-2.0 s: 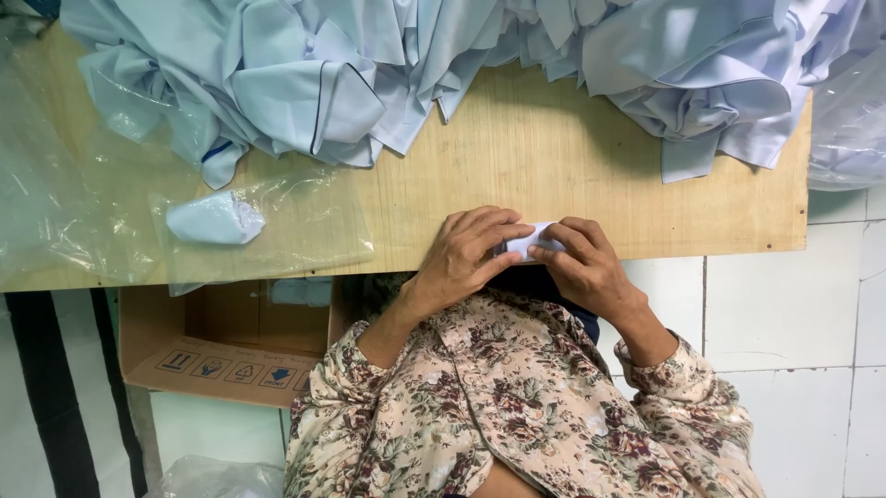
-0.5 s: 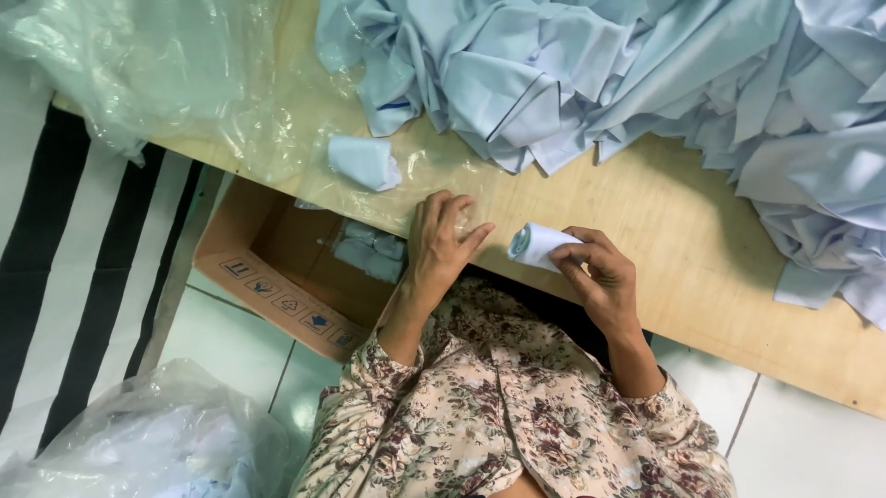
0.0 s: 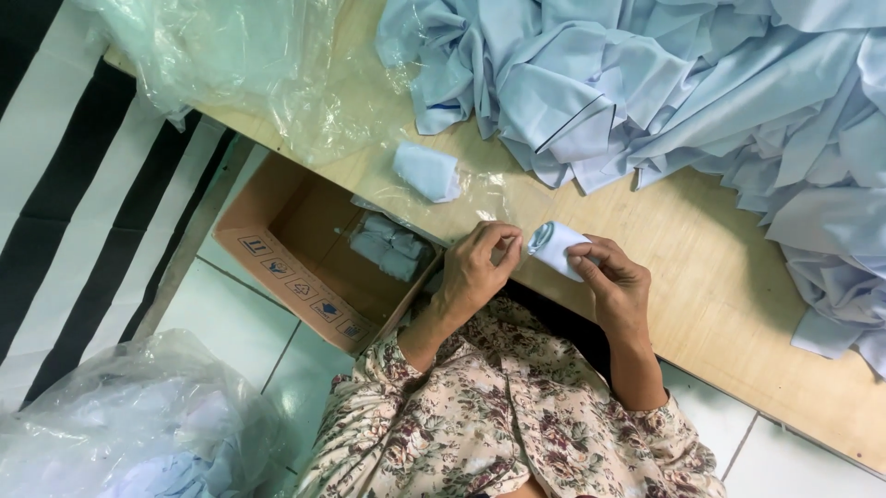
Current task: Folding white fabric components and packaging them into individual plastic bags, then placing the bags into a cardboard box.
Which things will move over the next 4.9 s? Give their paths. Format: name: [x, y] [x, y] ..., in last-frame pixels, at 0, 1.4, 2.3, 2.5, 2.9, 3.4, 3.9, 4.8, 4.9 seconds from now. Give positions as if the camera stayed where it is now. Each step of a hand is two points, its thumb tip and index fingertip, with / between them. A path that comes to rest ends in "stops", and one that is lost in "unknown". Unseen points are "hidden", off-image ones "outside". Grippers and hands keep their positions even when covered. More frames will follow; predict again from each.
clear plastic bag containing rolled fabric: [450, 190] [470, 214] [454, 217] [456, 218] [450, 223] [447, 201] [448, 202] stops
rolled white fabric piece: [559, 249] [502, 238] [456, 239] [455, 244] [453, 249] [452, 222] [443, 223] [429, 222] [430, 225]
left hand: [518, 237]/[518, 235] [523, 255]/[533, 245] [474, 232]/[455, 176] [428, 221]/[431, 191] [463, 247]/[454, 203] [446, 246]/[453, 212] [460, 243]/[474, 226] [427, 222]/[429, 194] [434, 227]/[435, 196]
right hand: [571, 259]/[572, 251] [519, 255]/[508, 242] [472, 245]/[463, 230] [470, 251]/[463, 232] [472, 260]/[460, 232] [468, 230]/[467, 203] [462, 234]/[462, 219] [494, 223]/[498, 233] [507, 228]/[510, 237]

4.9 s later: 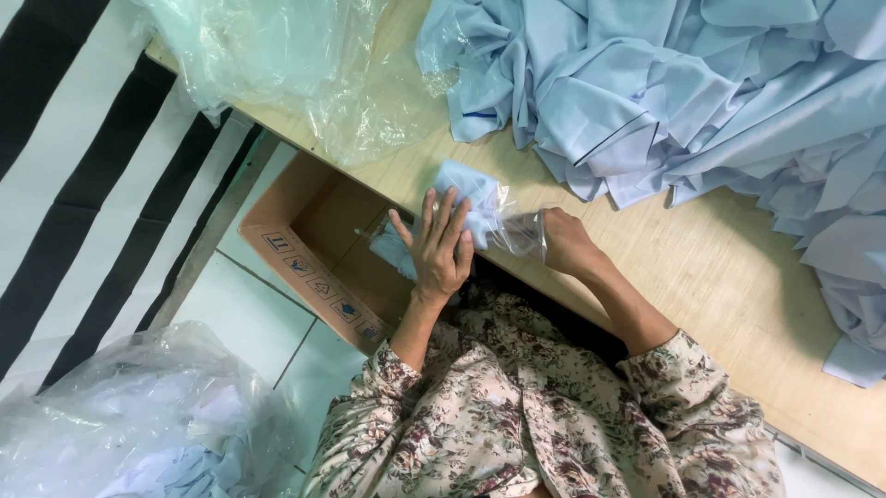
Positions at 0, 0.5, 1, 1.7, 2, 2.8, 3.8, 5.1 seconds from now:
clear plastic bag containing rolled fabric: [483, 212] [490, 218] [528, 214] [496, 182] [494, 172] [484, 174] stops
rolled white fabric piece: [465, 227] [459, 225] [471, 216] [437, 171] stops
white fabric piece with dark trim: [598, 127] [598, 127] [598, 127] [598, 127] [606, 112] [639, 241] [655, 264] [694, 258]
left hand: [469, 229]/[473, 198] [489, 241]/[488, 206] [516, 222]/[511, 182] [512, 195]/[506, 147] [514, 187]/[506, 143] [618, 248]/[625, 242] [628, 268]/[645, 267] [616, 218]/[625, 207]
right hand: [536, 235]/[538, 244] [520, 250]/[523, 254] [576, 228]/[563, 196] [643, 191]/[657, 154] [616, 146]/[620, 110] [675, 265]/[668, 234] [652, 282]/[671, 221] [800, 301]/[820, 271]

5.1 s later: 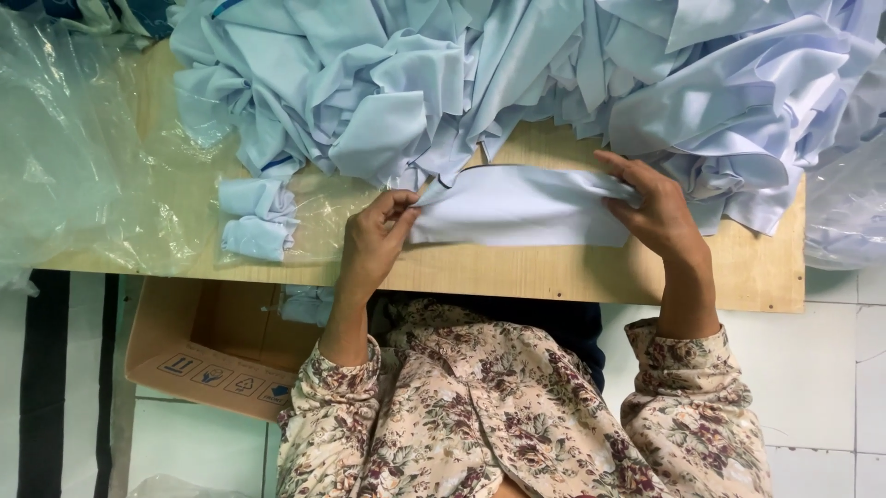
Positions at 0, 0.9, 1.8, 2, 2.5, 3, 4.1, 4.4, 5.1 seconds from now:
white fabric piece with dark trim: [515, 206] [523, 242] [521, 243] [524, 244] [524, 244] [526, 245] [532, 243] [534, 251] [544, 254]
left hand: [416, 213]/[418, 200] [433, 257]/[427, 246] [433, 259]/[423, 244] [433, 261]/[423, 244] [433, 261]/[423, 244] [433, 260]/[423, 244] [427, 221]/[437, 213] [421, 232]/[431, 231] [498, 241]/[517, 234]
right hand: [604, 204]/[603, 172] [625, 262]/[627, 250] [622, 263]/[632, 255] [631, 251]/[633, 240] [637, 264]/[638, 257] [638, 272]/[649, 246] [642, 216]/[634, 208] [645, 237]/[633, 233] [631, 244]/[634, 242]

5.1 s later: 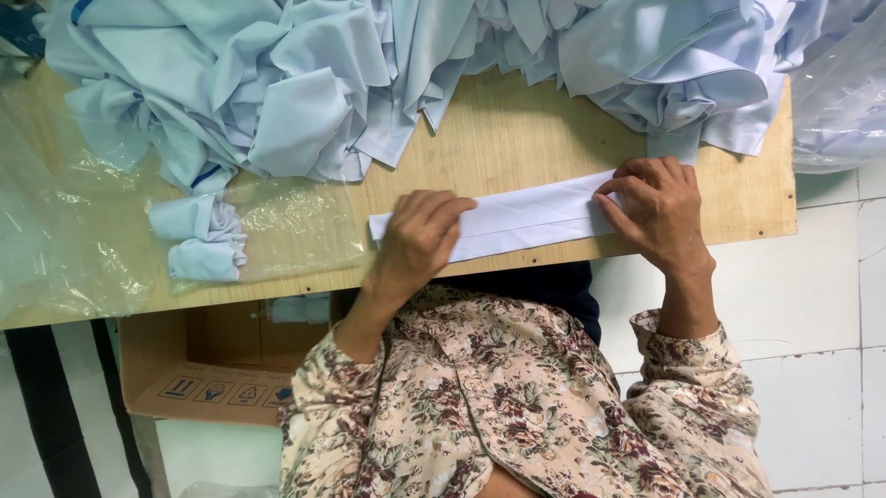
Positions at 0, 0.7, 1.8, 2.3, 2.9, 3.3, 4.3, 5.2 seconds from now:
white fabric piece with dark trim: [509, 221] [482, 223] [469, 225] [468, 227] [484, 222] [482, 223] [487, 222] [513, 211]
left hand: [456, 217]/[475, 206] [560, 216]/[569, 197] [533, 190]/[550, 179] [529, 193]/[535, 178] [535, 186]/[538, 180] [542, 180]/[533, 180] [433, 205]/[453, 192] [455, 274]/[503, 216]
right hand: [602, 192]/[606, 189] [593, 191]/[605, 183] [584, 203]/[583, 172] [557, 202]/[572, 203] [572, 186]/[572, 176] [556, 208]/[546, 198] [544, 198]/[559, 189] [554, 167]/[564, 158]

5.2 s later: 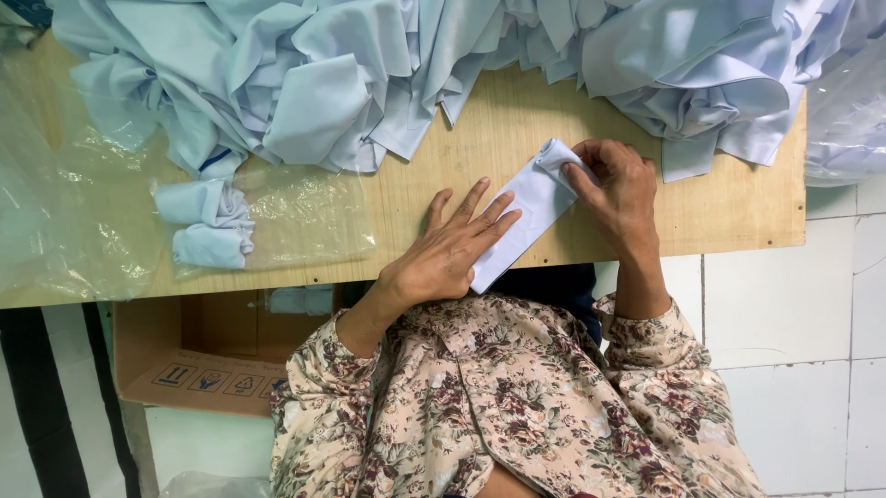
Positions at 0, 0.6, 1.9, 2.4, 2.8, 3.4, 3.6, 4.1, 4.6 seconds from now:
white fabric piece with dark trim: [523, 210] [520, 222] [509, 227] [510, 227] [511, 230] [503, 220] [501, 222] [504, 224] [491, 223]
left hand: [462, 271]/[514, 215] [468, 275]/[523, 227] [473, 262]/[506, 230] [472, 261]/[506, 231] [472, 264]/[506, 231] [476, 245]/[494, 224] [474, 250]/[492, 229] [478, 252]/[494, 243] [470, 247]/[487, 241]
right hand: [567, 168]/[577, 159] [552, 184]/[547, 171] [530, 198]/[518, 188] [510, 206]/[526, 176] [510, 213]/[525, 187] [507, 200]/[514, 186] [510, 210]/[506, 198] [498, 221]/[507, 190] [495, 228]/[495, 211]

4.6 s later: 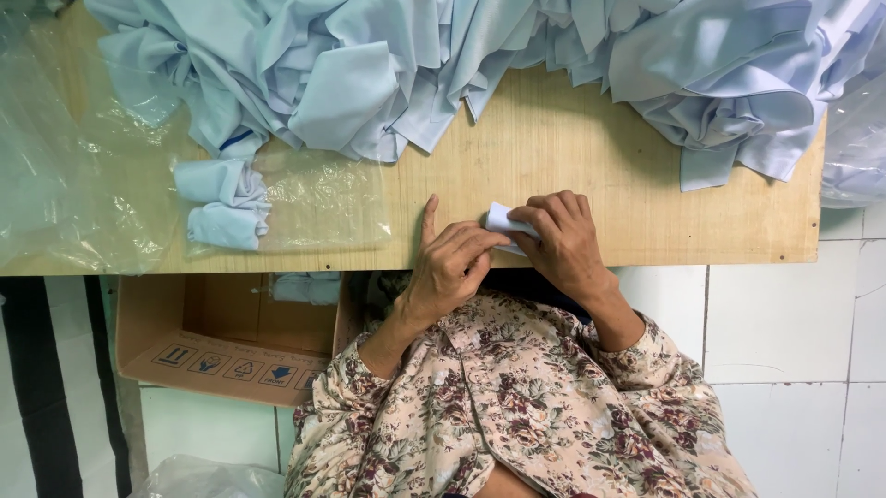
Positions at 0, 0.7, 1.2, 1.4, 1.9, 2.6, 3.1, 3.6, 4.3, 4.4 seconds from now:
clear plastic bag containing rolled fabric: [280, 203] [280, 203] [280, 203] [283, 204] [303, 214] [311, 225] [330, 224] [321, 227] [281, 210] [265, 203]
rolled white fabric piece: [226, 227] [226, 227] [226, 227] [226, 227] [252, 237] [250, 252] [258, 254] [253, 255] [207, 244] [198, 240]
white fabric piece with dark trim: [511, 223] [513, 245] [458, 248] [440, 243] [407, 257] [352, 238] [329, 235] [309, 219] [268, 195] [256, 188]
left hand: [489, 245]/[507, 240] [508, 260]/[494, 230] [388, 242]/[377, 222] [348, 222]/[320, 208] [377, 249]/[373, 247] [389, 259]/[383, 255] [344, 237]/[331, 204] [357, 232]/[325, 190] [334, 209]/[296, 166] [317, 202]/[282, 161]
right hand: [512, 229]/[516, 212] [514, 255]/[518, 233] [476, 245]/[470, 234] [460, 242]/[457, 229] [427, 251]/[423, 234] [386, 241]/[370, 225] [376, 236]/[375, 210] [364, 219]/[351, 206] [384, 164]/[358, 160] [381, 143]/[356, 141]

